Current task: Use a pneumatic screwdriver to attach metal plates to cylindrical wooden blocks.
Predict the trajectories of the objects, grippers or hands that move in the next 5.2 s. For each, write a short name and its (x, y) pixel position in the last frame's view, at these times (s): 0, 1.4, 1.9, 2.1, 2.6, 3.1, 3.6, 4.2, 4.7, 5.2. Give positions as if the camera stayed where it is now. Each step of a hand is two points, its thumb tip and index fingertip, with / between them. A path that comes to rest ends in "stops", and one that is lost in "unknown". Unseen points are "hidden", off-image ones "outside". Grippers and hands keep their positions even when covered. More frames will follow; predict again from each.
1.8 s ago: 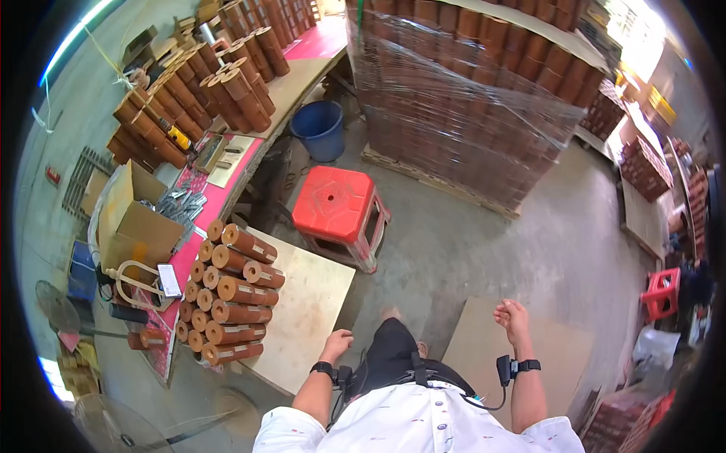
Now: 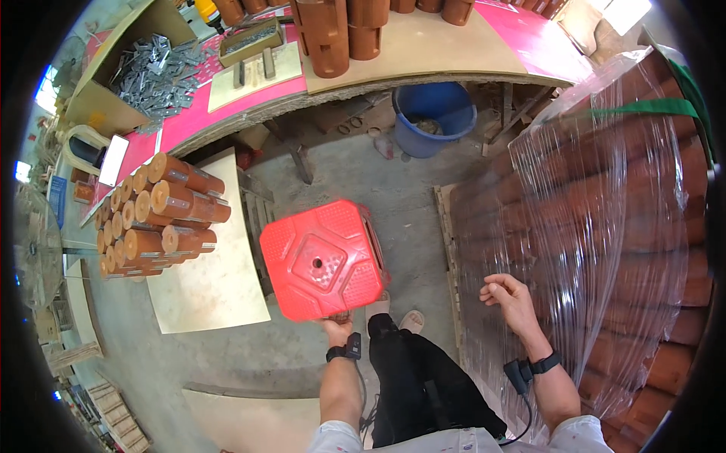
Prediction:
red plastic stool: (321, 260) (326, 252) (257, 86) (257, 86) (257, 86) hidden hidden hidden hidden hidden
left hand: (307, 314)/(331, 301) (331, 306)/(313, 299) (340, 309)/(336, 297) (298, 251)/(293, 250) (241, 135)/(235, 131) (238, 118)/(236, 112) (236, 110)/(234, 105) (253, 244)/(256, 242) (331, 336)/(326, 330) (347, 370)/(344, 364)

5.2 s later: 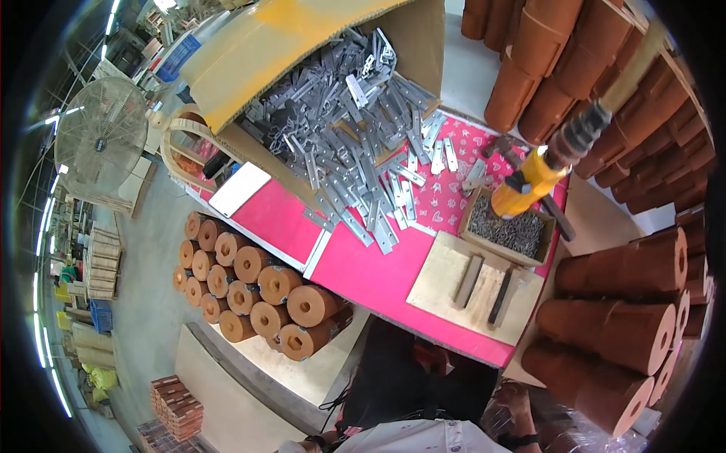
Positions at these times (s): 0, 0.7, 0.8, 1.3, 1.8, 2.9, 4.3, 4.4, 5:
brown cylindrical wooden block: (613, 399) (613, 399) (613, 399) (613, 399) (613, 400) (489, 285) (495, 291) stops
yellow pneumatic screwdriver: (528, 183) (528, 183) (528, 183) (528, 183) (528, 183) (528, 183) (560, 240) (564, 255) (566, 374)
left hand: (336, 439)/(337, 433) (336, 409)/(342, 405) (334, 397)/(342, 397) (367, 356)/(374, 342) (582, 402)/(620, 354) (488, 281)/(473, 243) (488, 318)/(497, 249) (487, 317)/(496, 248) (477, 360)/(490, 347)
right hand: (506, 387)/(503, 385) (506, 382)/(503, 376) (503, 376)/(500, 370) (491, 381)/(490, 367) (561, 425)/(567, 413) (530, 377)/(531, 363) (542, 242)/(594, 183) (548, 256)/(599, 191) (540, 358)/(588, 320)

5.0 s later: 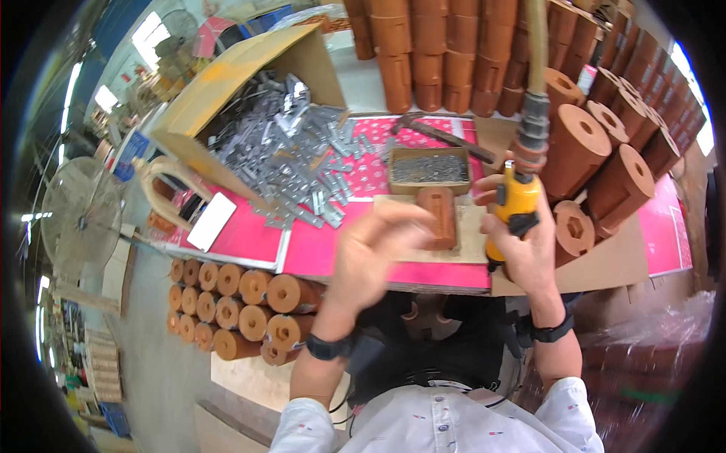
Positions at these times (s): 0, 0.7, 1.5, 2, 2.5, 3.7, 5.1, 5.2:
yellow pneumatic screwdriver: (514, 210) (521, 217) (533, 224) (529, 218) (523, 214) (515, 208) (505, 197) (505, 196)
left hand: (416, 232)/(421, 216) outside (356, 177)/(337, 159) (347, 177)/(331, 162) (430, 243)/(440, 203) (431, 246)/(438, 211) (437, 248)/(435, 181) (438, 248)/(435, 180)
right hand: (483, 217)/(501, 163) (498, 222)/(511, 168) (499, 237)/(514, 201) (491, 232)/(508, 196) (493, 228)/(506, 178) (483, 225)/(496, 183) (475, 209)/(487, 175) (476, 207)/(487, 173)

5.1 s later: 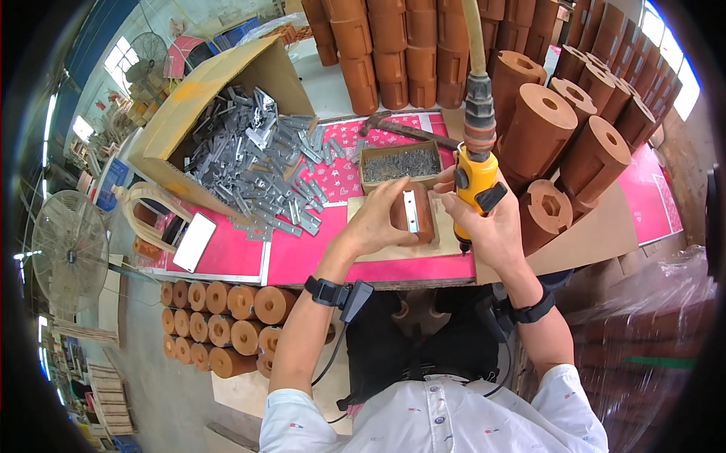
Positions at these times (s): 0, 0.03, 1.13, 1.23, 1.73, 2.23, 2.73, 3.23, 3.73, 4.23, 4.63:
yellow pneumatic screwdriver: (474, 185) (475, 183) (478, 164) (475, 163) (484, 159) (489, 189) (489, 173) (459, 127) (437, 111) (432, 108) (429, 108)
small dark screw: hidden hidden hidden hidden hidden hidden (385, 165) (401, 197) (414, 200) stops
left hand: (416, 243)/(407, 177) (417, 244)/(407, 177) (402, 174)/(399, 172) (401, 172)/(397, 170) (388, 159)/(388, 155) (384, 164)/(383, 158) (380, 165)/(383, 160) (398, 204)/(397, 186) (409, 209)/(408, 187) stops
right hand: (445, 200)/(454, 165) (445, 198)/(454, 163) (442, 175)/(456, 144) (441, 175)/(455, 145) (448, 170)/(462, 145) (453, 179)/(464, 168) (454, 185)/(465, 158) (421, 141)/(435, 124) (398, 123)/(413, 107) (395, 120)/(410, 104) (391, 124)/(406, 106)

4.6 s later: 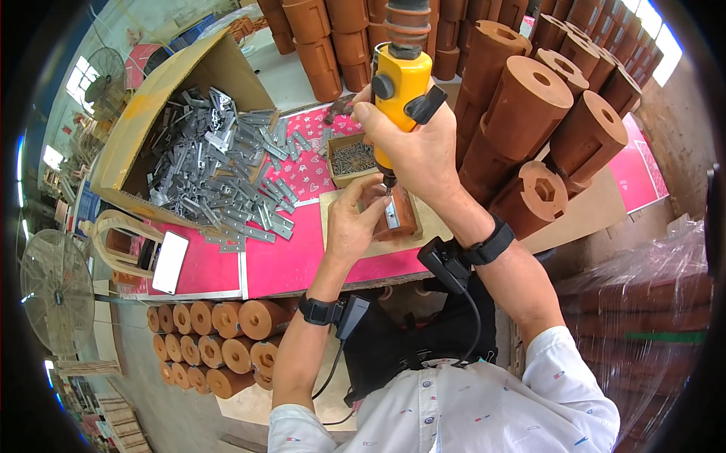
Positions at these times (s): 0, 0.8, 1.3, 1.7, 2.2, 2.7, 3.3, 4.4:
brown cylindrical wooden block: (395, 215) (395, 215) (395, 215) (392, 207) (390, 202) (389, 201) (390, 201) (398, 216)
yellow pneumatic screwdriver: (399, 91) (378, 93) (375, 99) (379, 109) (385, 105) (386, 104) (382, 112) (434, 114)
left hand: (386, 200)/(382, 177) (380, 194)/(376, 176) (380, 195)/(378, 177) (403, 232)/(380, 171) (404, 238)/(370, 167) (404, 235)/(369, 165) (396, 229)/(372, 169) (345, 164)/(343, 163)
right hand: (356, 114)/(373, 91) (347, 114)/(367, 80) (346, 123)/(365, 84) (345, 131)/(363, 87) (347, 131)/(364, 90) (349, 132)/(366, 94) (349, 134)/(364, 99) (394, 132)/(409, 101)

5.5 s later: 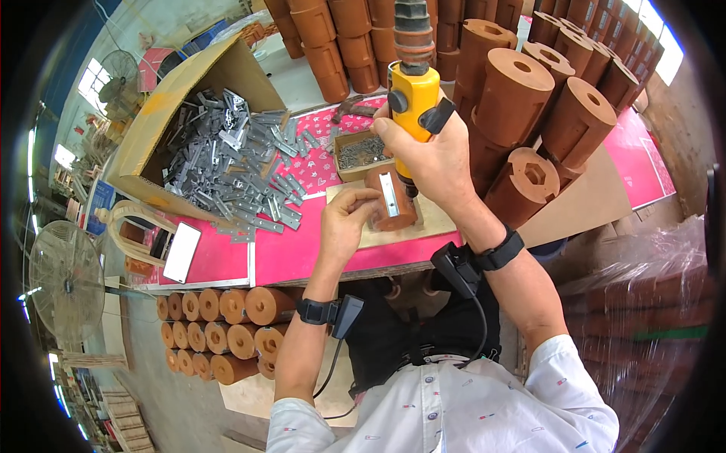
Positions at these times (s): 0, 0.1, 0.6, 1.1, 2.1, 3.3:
yellow pneumatic screwdriver: (412, 105) (411, 104) (396, 102) (390, 104) (375, 116) (385, 127)
left hand: (376, 203)/(377, 192) (377, 207)/(376, 190) (390, 210)/(385, 187) (390, 207)/(387, 189) unknown
right hand: (377, 128)/(389, 106) (375, 127)/(387, 104) (357, 125)/(371, 102) (353, 128)/(367, 101) (347, 138)/(366, 97) (350, 155)/(368, 106)

